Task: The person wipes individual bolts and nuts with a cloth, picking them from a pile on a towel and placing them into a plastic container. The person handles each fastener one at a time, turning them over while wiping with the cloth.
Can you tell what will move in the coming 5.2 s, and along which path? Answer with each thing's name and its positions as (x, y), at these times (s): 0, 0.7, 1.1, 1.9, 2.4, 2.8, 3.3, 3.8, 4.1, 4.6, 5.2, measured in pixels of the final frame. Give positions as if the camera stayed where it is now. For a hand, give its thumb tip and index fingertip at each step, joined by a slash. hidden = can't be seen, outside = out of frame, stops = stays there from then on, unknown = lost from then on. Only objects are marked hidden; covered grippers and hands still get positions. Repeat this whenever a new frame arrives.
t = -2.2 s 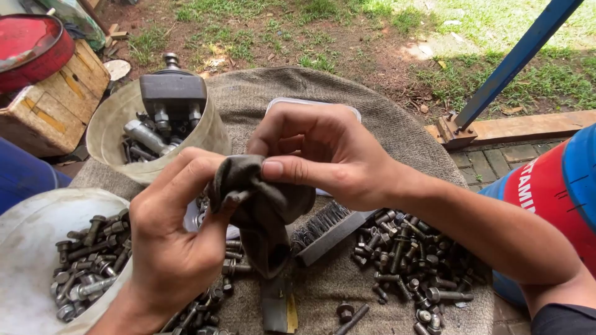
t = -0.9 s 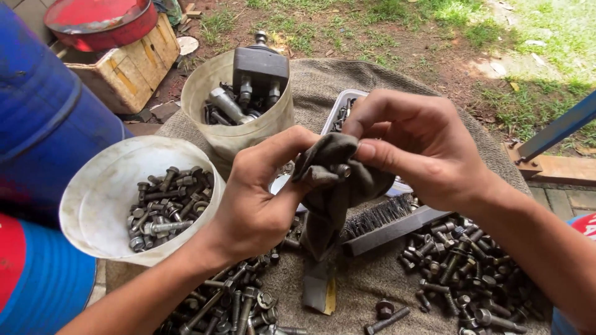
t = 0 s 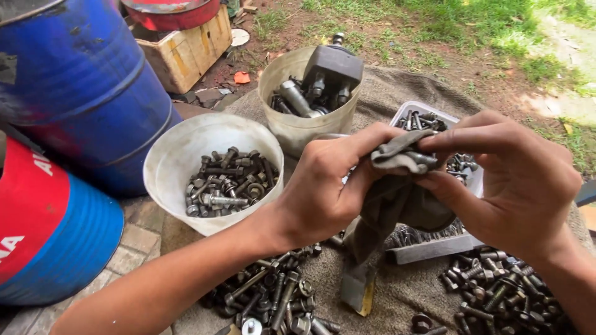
dark grey cloth: (393, 191) (397, 186) (401, 195) (403, 189) (396, 191) (418, 201) (404, 199) (372, 254) (430, 189) (381, 173) (400, 176)
dark steel bolt: (421, 160) hidden hidden (404, 171) (437, 153) (450, 180) (440, 163) (352, 174) (193, 173) hidden hidden
shiny flanged hex bolt: hidden hidden hidden hidden hidden hidden hidden hidden hidden outside (451, 140)
left hand: (389, 158)/(412, 137) (389, 149)/(413, 148) (379, 161)/(408, 164) (379, 170)/(410, 169) (406, 178)/(412, 162) (413, 212)/(418, 197) (398, 193)/(410, 180) (384, 200)/(393, 201) (418, 224)/(411, 200) (375, 134)/(387, 104) (404, 164)/(395, 126)
right hand: (420, 175)/(438, 138) (432, 171)/(428, 146) (428, 177)/(422, 153) (439, 160)/(445, 131) (431, 159)/(439, 140) (459, 186)/(439, 173) (465, 146)/(451, 137) (352, 196)/(346, 189) (327, 283)/(347, 286) outside (454, 150)/(456, 128)

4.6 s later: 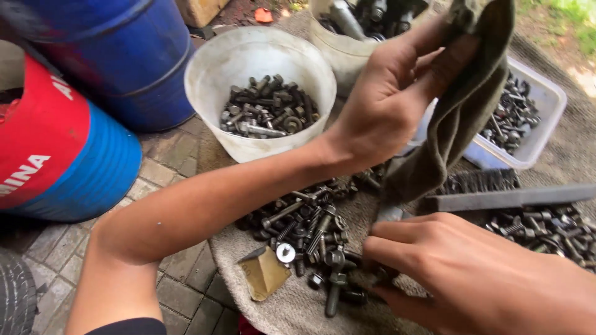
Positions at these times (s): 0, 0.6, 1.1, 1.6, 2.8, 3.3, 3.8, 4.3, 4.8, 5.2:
dark grey cloth: (461, 107) (495, 106) (491, 112) (496, 108) (490, 112) (499, 107) (504, 102) (493, 112) (496, 118) (512, 92)
shiny flanged hex bolt: (380, 270) (568, 69) (556, 64) (538, 70) (518, 74) (531, 77) (525, 86) (520, 81) (534, 74) (561, 74)
left hand: (468, 58)/(493, 20) (506, 91)/(503, 45) (497, 88)/(506, 60) (506, 110)/(510, 57) (494, 92)/(506, 54) (502, 90)/(514, 56) (507, 109)/(528, 57) (517, 102)/(507, 88) (514, 92)/(515, 67) (509, 61)/(532, 32)
right hand: (367, 295)/(392, 285) (570, 80)/(579, 54) (559, 77)/(537, 59) (559, 70)/(544, 69) (537, 74)/(532, 76) (536, 79)/(530, 78) (528, 83)/(541, 72) (528, 95)/(532, 78) (561, 67)/(556, 57) (583, 40)/(592, 42)

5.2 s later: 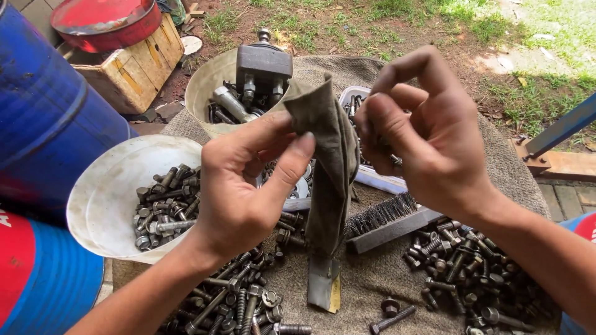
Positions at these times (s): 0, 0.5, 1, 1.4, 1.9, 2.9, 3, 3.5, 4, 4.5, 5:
dark grey cloth: (331, 163) (338, 195) (344, 189) (345, 196) (331, 183) (328, 172) (326, 175) (320, 170) (321, 177) (326, 173) (317, 191)
shiny flanged hex bolt: (374, 130) (369, 135) (362, 151) (362, 157) hidden hidden hidden hidden hidden (364, 121) (345, 175)
left hand: (312, 143)/(328, 111) (343, 172)/(348, 146) (341, 174)/(340, 183) (340, 173)/(328, 194) (315, 149)/(315, 140) (309, 145)/(316, 122) (307, 143)/(311, 132) (317, 142)/(306, 131) (317, 146)/(306, 151) (316, 138)/(311, 136) (320, 147)/(315, 148)
right hand: (376, 102)/(383, 102) (361, 159)/(342, 111) (359, 191)/(324, 133) (374, 186)/(326, 138) (340, 170)/(338, 136) (337, 153)/(357, 124) (337, 151)/(354, 128) (336, 145)/(332, 126) (359, 129)/(353, 130) (386, 119)/(374, 120) (361, 161)/(347, 156)

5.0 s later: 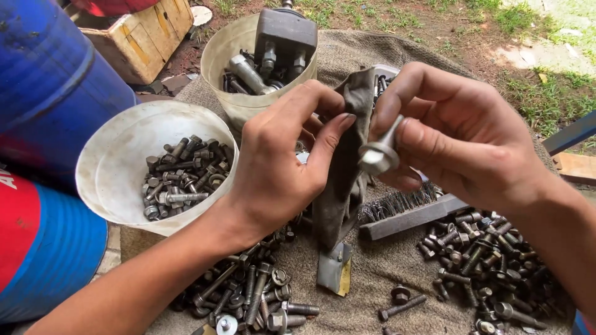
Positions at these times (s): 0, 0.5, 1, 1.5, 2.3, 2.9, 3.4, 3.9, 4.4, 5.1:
dark grey cloth: (343, 167) (358, 130) (362, 127) (360, 142) (345, 135) (348, 133) (367, 157) (365, 162) (368, 156) (373, 155)
shiny flanged hex bolt: (382, 151) (214, 223) (214, 223) (204, 229) (179, 193) stops
thick dark hex bolt: hidden hidden hidden hidden hidden (385, 172) (382, 150) (379, 131) (387, 134) (399, 139)
left hand: (350, 120)/(344, 120) (344, 135)/(343, 131) (355, 141)/(346, 134) (354, 137)/(359, 136) (338, 111)/(331, 114) (317, 99)/(315, 92) (363, 141)/(367, 122) (368, 144)/(360, 111) (375, 143)/(370, 113) (368, 149)/(367, 117)
right hand: (402, 137)/(384, 130) (360, 258)/(305, 215) (303, 230)/(307, 217) (212, 232)/(206, 194) (306, 233)/(310, 205) (402, 177)/(405, 145) (402, 134)/(372, 143) (391, 141)/(374, 135) (406, 131)/(387, 129) (405, 146)/(385, 136)

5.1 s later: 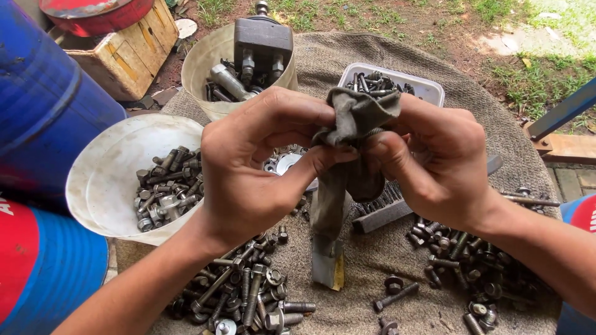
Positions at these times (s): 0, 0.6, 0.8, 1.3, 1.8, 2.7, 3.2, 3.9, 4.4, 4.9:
dark grey cloth: (346, 154) (348, 147) (352, 144) (362, 154) (349, 149) (342, 165) (333, 150) (342, 157) (337, 153) (338, 162)
thick dark hex bolt: (371, 136) hidden hidden hidden hidden hidden (351, 128) (364, 145) (377, 125) (366, 137)
left hand: (341, 148)/(335, 119) (350, 149)/(334, 117) (330, 144)/(348, 112) (354, 155)/(361, 124) (348, 144)/(343, 106) (327, 139)/(332, 137) (320, 124)/(311, 115) (329, 143)/(324, 132) (324, 128)/(326, 107) (330, 134)/(330, 115)
right hand: (374, 142)/(359, 135) (382, 139)/(359, 123) (390, 119)/(362, 123) (395, 118)/(368, 149) (364, 136)/(355, 114) (368, 143)/(350, 130) (358, 144)/(354, 122) (374, 139)/(358, 123) (381, 130)/(358, 125) (378, 134)/(356, 135)

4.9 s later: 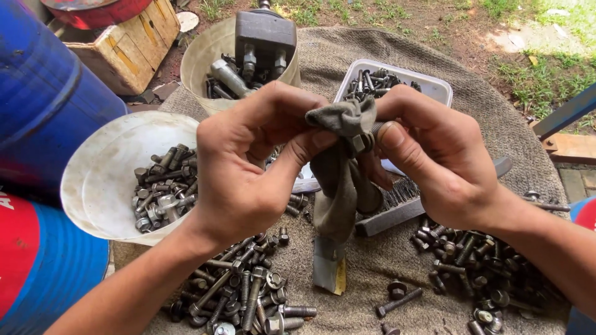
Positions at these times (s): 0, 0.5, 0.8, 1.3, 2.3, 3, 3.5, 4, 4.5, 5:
dark grey cloth: (341, 167) (345, 165) (332, 181) (344, 152) (291, 107) (331, 139) (342, 162) (338, 154) (343, 148) (345, 170)
thick dark hex bolt: (369, 139) (377, 132) (382, 138) (282, 250) (157, 185) stops
steel flanged bolt: hidden hidden hidden hidden (283, 235) (378, 105) (370, 125) (370, 125) (377, 113) (369, 138)
left hand: (332, 138)/(332, 118) (340, 149)/(333, 124) (326, 131)/(329, 123) (338, 158)/(339, 141) (280, 111)/(267, 92) (296, 117)/(279, 94) (345, 152)/(335, 132) (341, 153)/(333, 112) (313, 138)/(331, 108) (339, 163)/(327, 143)
right hand: (383, 138)/(360, 138) (382, 139)/(357, 137) (405, 131)/(380, 135) (272, 291)/(297, 290) (295, 246)/(276, 208) (391, 124)/(399, 71) (371, 136)/(370, 105) (363, 140)/(377, 110) (380, 130)/(389, 85) (369, 143)/(381, 128)

